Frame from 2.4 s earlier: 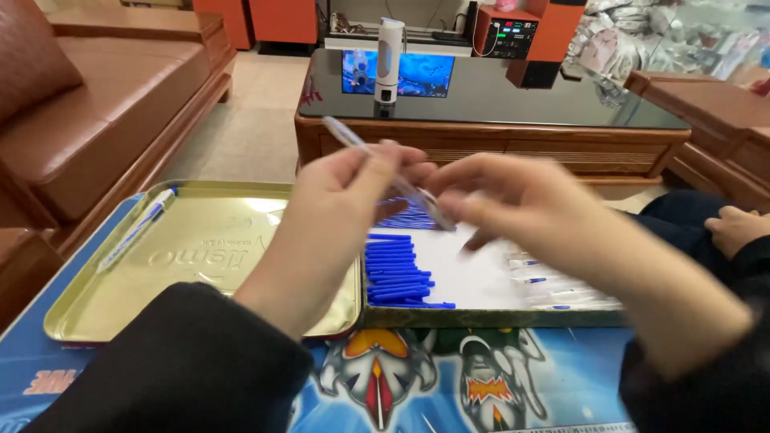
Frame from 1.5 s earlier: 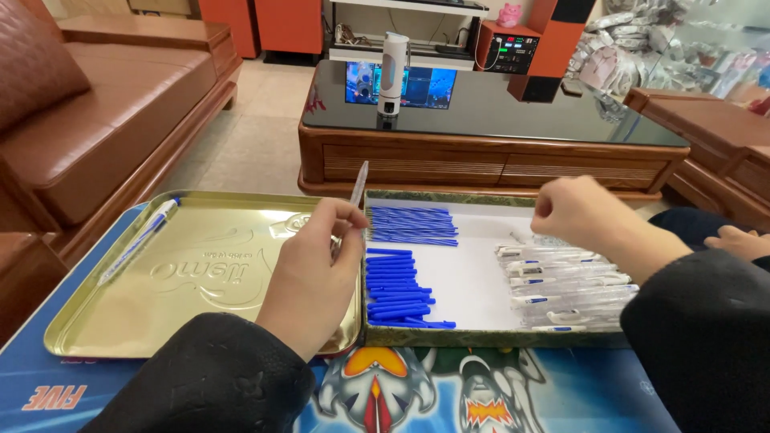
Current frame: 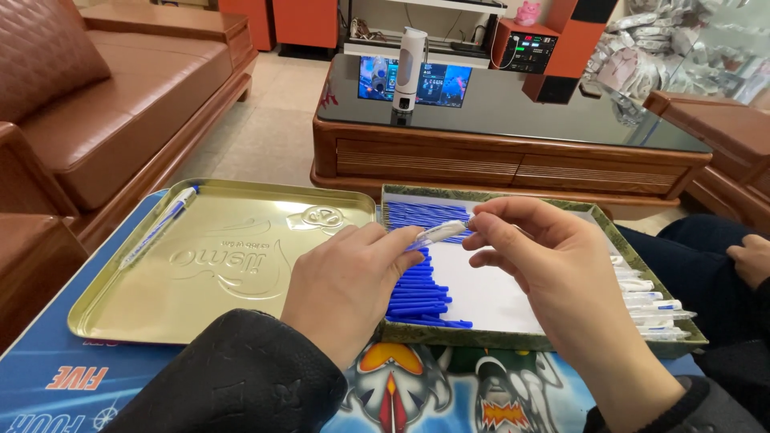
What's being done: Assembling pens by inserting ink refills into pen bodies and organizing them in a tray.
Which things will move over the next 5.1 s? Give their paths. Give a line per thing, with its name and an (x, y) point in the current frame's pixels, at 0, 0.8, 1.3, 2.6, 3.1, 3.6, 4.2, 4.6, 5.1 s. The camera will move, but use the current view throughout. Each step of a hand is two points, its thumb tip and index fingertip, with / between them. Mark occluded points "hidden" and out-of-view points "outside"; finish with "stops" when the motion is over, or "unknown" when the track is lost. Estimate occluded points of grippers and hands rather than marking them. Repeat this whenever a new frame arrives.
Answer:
clear pen barrel with white clip: (423, 239) (392, 208) (364, 197) (374, 211) (374, 216) (410, 246) (419, 247) (409, 251) (410, 247)
thin blue ink refill: hidden hidden hidden hidden (423, 199) (488, 236) (492, 219) (507, 211) (490, 217)
left hand: (418, 259)/(416, 236) (392, 225)/(391, 224) (369, 212)/(365, 223) (375, 226)/(371, 218) (376, 229)/(372, 220) (405, 257)/(408, 237) (419, 257)/(423, 261) (416, 257)/(418, 248) (410, 256)/(426, 240)
right hand: (479, 218)/(470, 216) (434, 230)/(430, 235) (413, 259)/(412, 255) (432, 237)/(434, 235) (434, 234)/(443, 226) (457, 245)/(443, 238) (462, 226)/(443, 234) (508, 197)/(484, 198) (489, 208)/(462, 218)

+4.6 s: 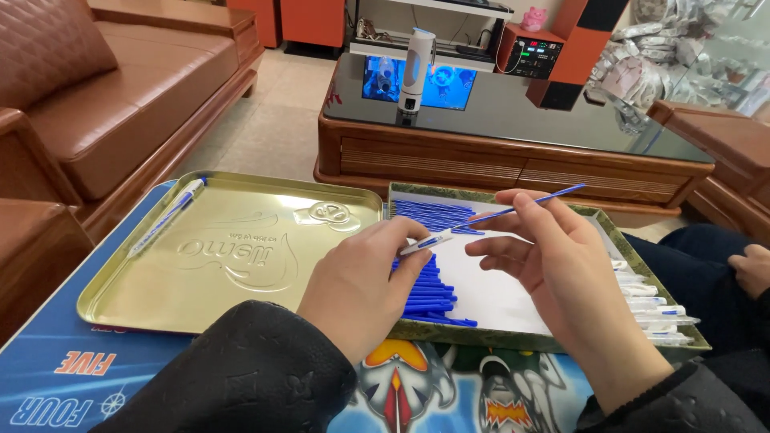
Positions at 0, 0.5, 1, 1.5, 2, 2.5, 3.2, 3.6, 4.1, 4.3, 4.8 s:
clear pen barrel with white clip: (419, 245) (420, 241) (409, 234) (411, 235) (412, 234) (412, 237) (412, 249) (407, 247) stops
thin blue ink refill: (517, 208) (501, 214) hidden hidden hidden hidden hidden hidden hidden hidden hidden
blue plastic pen plunger: hidden hidden hidden hidden hidden hidden (466, 216) (462, 217) (456, 221) (456, 223) (450, 227)
left hand: (426, 251)/(428, 242) (421, 249)/(436, 234) (415, 240)/(425, 225) (414, 245)/(425, 227) (417, 244)/(425, 227) (415, 245)/(425, 231) (442, 244)/(415, 259) (437, 239)/(417, 252) (432, 230)/(414, 249) (432, 237)/(433, 238) (432, 240)/(439, 242)
right hand: (519, 194)/(495, 196) (501, 204)/(472, 214) (439, 253)/(433, 259) (423, 254)/(422, 249) (431, 250)/(424, 256) (442, 257)/(438, 258) (463, 227)/(444, 225) (473, 215)/(461, 212) (463, 218)/(445, 219) (463, 220)/(446, 222) (447, 231)/(423, 229)

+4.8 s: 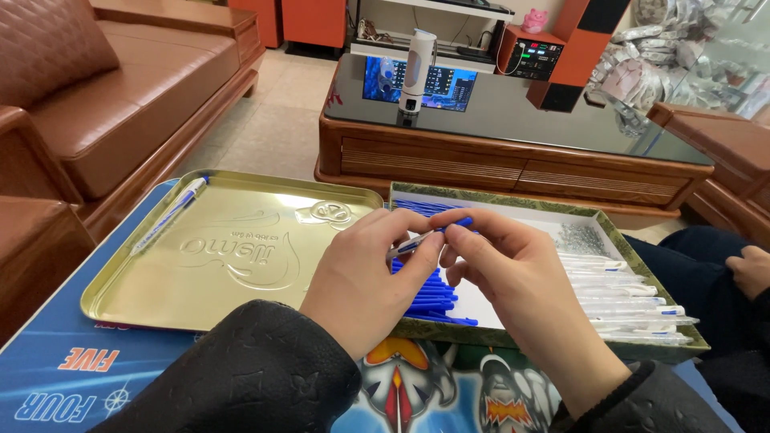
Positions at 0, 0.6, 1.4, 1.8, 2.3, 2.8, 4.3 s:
clear pen barrel with white clip: (407, 245) (419, 247) (417, 218) (411, 211) (405, 226) (406, 213) (168, 219)
blue plastic pen plunger: (452, 226) (445, 238) (436, 214) (432, 202) (433, 219) (430, 203) hidden
left hand: (435, 239)/(441, 242) (442, 252)/(444, 230) (416, 228)/(419, 201) (403, 218)/(408, 202) (412, 230)/(406, 215) (405, 215)/(402, 214) (446, 291)/(436, 245)
right hand: (450, 230)/(425, 228) (453, 226)/(440, 236) (491, 200)/(467, 232) (471, 212)/(438, 210) (464, 230)/(429, 234) (467, 228)/(436, 217) (575, 239)/(567, 241)

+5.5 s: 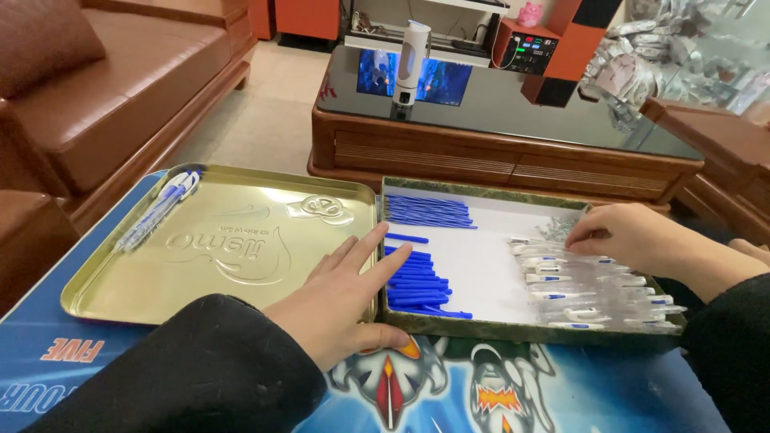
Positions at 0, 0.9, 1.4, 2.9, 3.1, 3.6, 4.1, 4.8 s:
clear pen barrel with white clip: hidden hidden (547, 242) (400, 234) (390, 195) (436, 245) (402, 254) (407, 260)
left hand: (410, 341)/(406, 244) (411, 343)/(410, 240) (412, 343)/(409, 240) (395, 187)/(404, 204) (399, 195)/(409, 216) (446, 250)/(451, 227) (435, 244)/(431, 237) (441, 260)/(442, 245)
right hand: (575, 251)/(564, 250) (569, 246)/(558, 245) (551, 249)/(544, 245) (537, 209)/(536, 215) (551, 238)/(546, 237) (546, 217)/(544, 220) (459, 248)/(449, 246) (454, 242)/(449, 249)

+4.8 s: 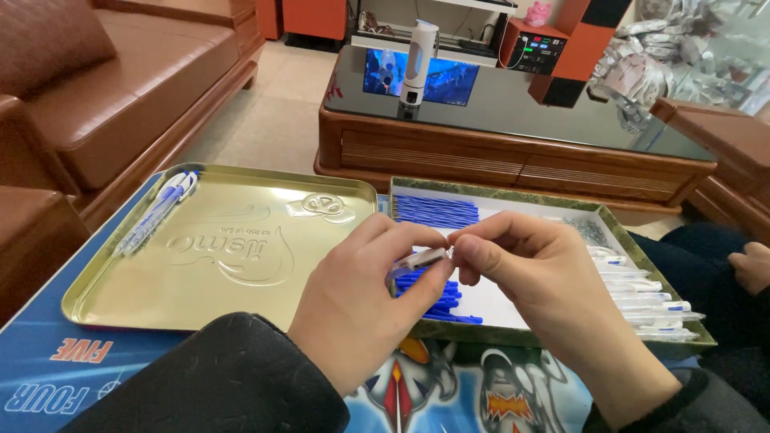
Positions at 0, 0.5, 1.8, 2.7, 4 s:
clear pen barrel with white clip: (414, 261) (400, 245) (368, 209) (362, 209) (371, 225)
left hand: (448, 262)/(450, 246) (428, 244)/(423, 228) (378, 218)/(374, 202) (370, 219)/(373, 207) (386, 225)/(373, 233)
right hand: (461, 243)/(457, 250) (444, 208)/(438, 221) (440, 244)/(425, 228) (428, 233)/(426, 233) (495, 188)/(473, 172)

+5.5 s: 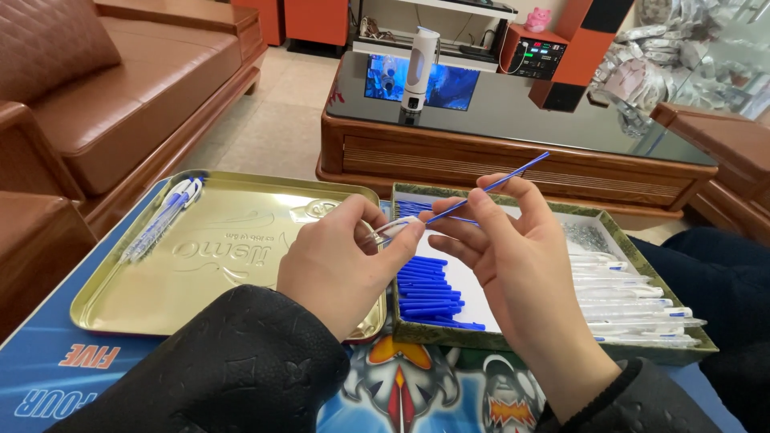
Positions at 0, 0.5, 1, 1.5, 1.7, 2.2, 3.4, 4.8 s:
thin blue ink refill: (487, 189) (482, 190) (429, 211) hidden hidden hidden hidden hidden
blue plastic pen plunger: hidden hidden hidden (418, 255) (421, 256) (453, 202) (424, 233) hidden
left hand: (420, 221)/(382, 247) (419, 223)/(387, 251) (414, 219)/(388, 241) (403, 210)/(378, 239) (403, 211)/(377, 242) (402, 221)/(396, 222) (422, 235)/(421, 236) (426, 231)/(426, 230)
right hand: (475, 192)/(478, 185) (474, 188)/(468, 202) (423, 226)/(409, 216) (429, 252)/(426, 262) (433, 256)/(428, 262) (462, 216)/(449, 201) (434, 235)/(421, 235) (445, 220)/(432, 211)

